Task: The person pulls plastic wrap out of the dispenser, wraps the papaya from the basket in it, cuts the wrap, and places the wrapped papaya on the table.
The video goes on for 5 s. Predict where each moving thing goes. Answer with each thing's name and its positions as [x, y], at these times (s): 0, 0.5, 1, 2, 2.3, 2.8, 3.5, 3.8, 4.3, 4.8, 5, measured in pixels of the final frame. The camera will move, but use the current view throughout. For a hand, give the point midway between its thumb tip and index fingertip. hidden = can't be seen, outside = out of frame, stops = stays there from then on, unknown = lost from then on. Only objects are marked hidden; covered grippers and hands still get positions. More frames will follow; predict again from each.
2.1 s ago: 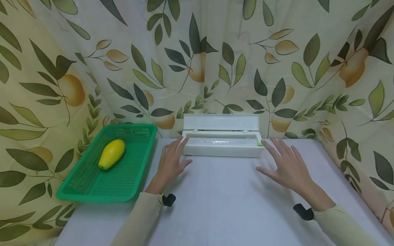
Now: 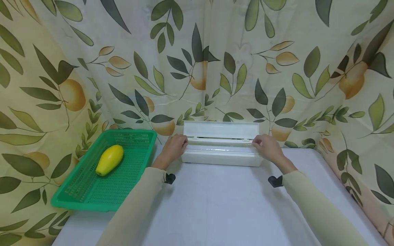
clear plastic wrap sheet: [220, 148] [221, 146] [222, 146] [222, 144] [223, 142] [223, 140] [225, 137] [225, 136] [226, 134] stops
left hand: [194, 144] [196, 140] [199, 144] [195, 137] [194, 133] [194, 128] [192, 122] [192, 119] [191, 116] [189, 113] [189, 113]
right hand: [260, 145] [261, 140] [262, 140] [267, 136] [268, 134] [272, 131] [277, 125] [278, 122] [283, 119] [287, 116] [288, 116]

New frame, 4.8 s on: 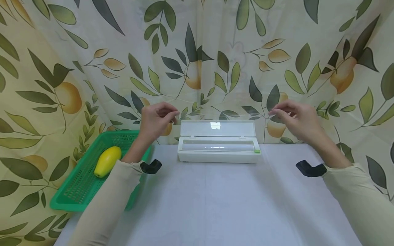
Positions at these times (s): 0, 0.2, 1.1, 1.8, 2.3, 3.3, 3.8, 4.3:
clear plastic wrap sheet: [222, 130] [222, 130] [223, 130] [223, 146] [221, 166] [221, 186] stops
left hand: [185, 112] [185, 112] [182, 115] [178, 145] [178, 174] [186, 220] stops
right hand: [280, 112] [281, 112] [290, 114] [293, 141] [284, 182] [271, 219] [266, 220] [267, 221]

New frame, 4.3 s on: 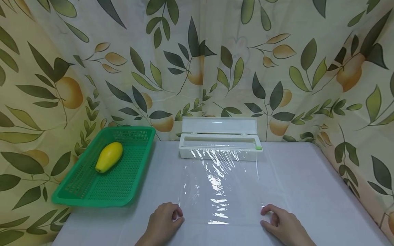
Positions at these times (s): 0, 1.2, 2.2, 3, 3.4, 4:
left hand: [189, 218] [166, 161] [140, 139] [123, 149] [123, 152] [123, 152]

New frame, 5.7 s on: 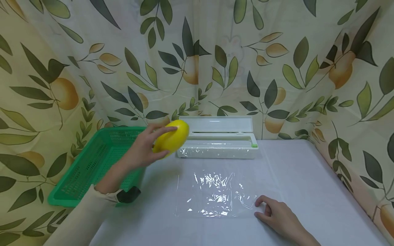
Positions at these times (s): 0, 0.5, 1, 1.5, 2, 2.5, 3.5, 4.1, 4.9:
yellow papaya: [171, 138] [204, 160] [221, 177] [223, 178] [223, 178] [221, 178] [221, 178] [221, 178] [220, 173]
clear plastic wrap sheet: [217, 186] [217, 186] [217, 186] [217, 186] [217, 186] [217, 186] [215, 190] [216, 179] [216, 172]
left hand: [179, 141] [212, 165] [231, 182] [233, 182] [230, 182] [214, 189] [193, 207] [190, 192] [191, 173]
right hand: [261, 211] [262, 211] [262, 211] [261, 212] [262, 214] [262, 214] [267, 210] [267, 190] [264, 178]

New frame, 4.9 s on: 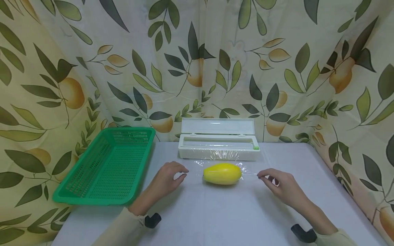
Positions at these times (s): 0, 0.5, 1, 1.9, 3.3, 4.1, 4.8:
yellow papaya: [222, 174] [222, 169] [222, 167] [223, 170] [224, 167] [223, 164] [225, 163]
left hand: [194, 173] [196, 159] [198, 156] [203, 162] [228, 168] [226, 164] [231, 164]
right hand: [266, 179] [263, 164] [258, 159] [255, 168] [238, 169] [237, 164] [237, 163]

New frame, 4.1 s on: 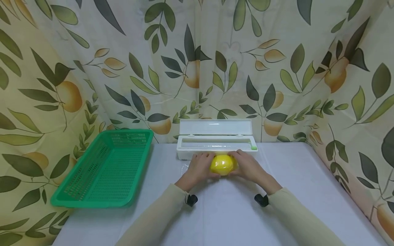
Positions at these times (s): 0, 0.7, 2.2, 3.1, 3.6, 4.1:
right hand: [235, 164] [235, 163] [233, 163] [256, 147] stops

